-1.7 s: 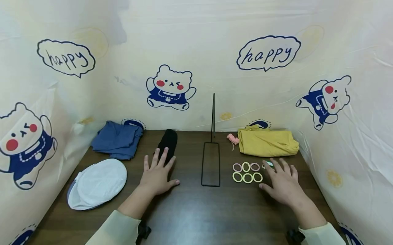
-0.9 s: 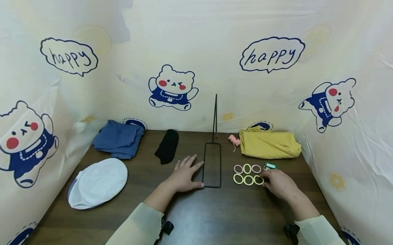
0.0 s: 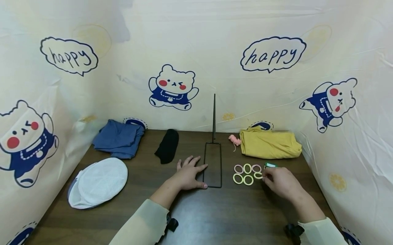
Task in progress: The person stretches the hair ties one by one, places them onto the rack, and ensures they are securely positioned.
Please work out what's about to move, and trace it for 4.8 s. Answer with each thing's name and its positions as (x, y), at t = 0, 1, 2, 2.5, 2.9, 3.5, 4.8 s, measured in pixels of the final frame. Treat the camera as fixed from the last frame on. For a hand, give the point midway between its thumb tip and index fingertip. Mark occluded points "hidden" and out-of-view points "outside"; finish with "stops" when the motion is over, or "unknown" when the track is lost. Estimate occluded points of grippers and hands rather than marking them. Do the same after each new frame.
pale yellow hair tie: (259, 175) (240, 159) (223, 143) (217, 138) (218, 131) (218, 117) (215, 101)
right hand: (257, 178) (240, 163) (222, 144) (217, 139) (218, 134) (215, 120) (214, 105)

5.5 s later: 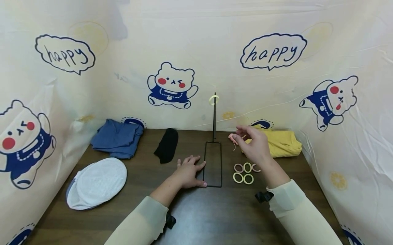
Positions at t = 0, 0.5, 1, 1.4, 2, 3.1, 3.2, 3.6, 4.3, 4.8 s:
pink hair tie: (256, 168) (256, 168) (256, 168) (256, 168) (257, 167) (251, 159) (249, 157) (242, 153) (229, 143) (221, 141)
right hand: (228, 132) (238, 146) (246, 157) (249, 163) (251, 167) (248, 160) (246, 158) (240, 155) (228, 147) (221, 145)

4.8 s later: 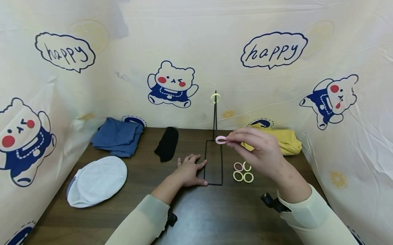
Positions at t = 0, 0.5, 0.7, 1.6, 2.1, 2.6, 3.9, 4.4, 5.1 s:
pink hair tie: (221, 140) (218, 134) (219, 130) (219, 109) (220, 103) (215, 100) stops
right hand: (221, 143) (217, 137) (218, 133) (214, 112) (214, 102) (223, 122) (241, 158) (243, 163) (242, 165)

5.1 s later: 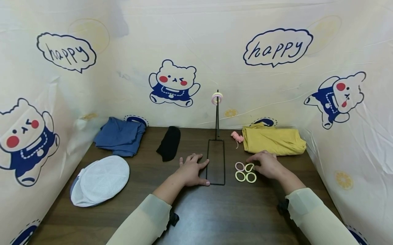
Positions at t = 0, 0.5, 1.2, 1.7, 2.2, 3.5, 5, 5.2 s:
pale yellow hair tie: (249, 167) (250, 163) (241, 158) (234, 152) (228, 145) (221, 114) (217, 102) (217, 102)
right hand: (244, 165) (246, 162) (238, 157) (233, 152) (228, 146) (219, 116) (224, 118) (228, 125)

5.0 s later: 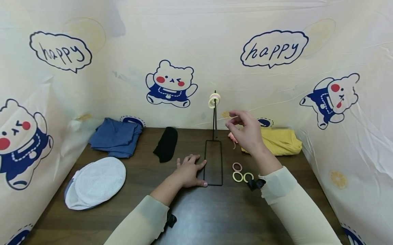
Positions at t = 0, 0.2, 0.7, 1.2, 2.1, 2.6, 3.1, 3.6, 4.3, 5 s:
pale yellow hair tie: (248, 178) (248, 178) (248, 178) (248, 178) (248, 178) (248, 177) (249, 180) (245, 171) (233, 158) (223, 147)
right hand: (222, 119) (226, 126) (232, 145) (239, 161) (244, 176) (243, 176) (245, 179) (242, 171) (231, 159) (223, 148)

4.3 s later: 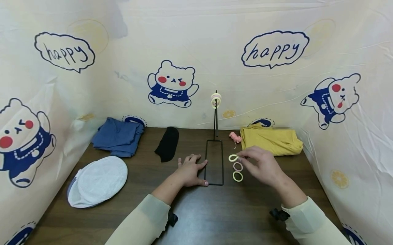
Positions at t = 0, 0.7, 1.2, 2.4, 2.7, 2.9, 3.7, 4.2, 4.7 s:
pale yellow hair tie: (234, 158) (224, 146) (220, 135) (218, 107) (219, 105) (215, 104) stops
right hand: (232, 159) (224, 147) (221, 136) (215, 109) (215, 105) (217, 107) (228, 131) (231, 146) (234, 160)

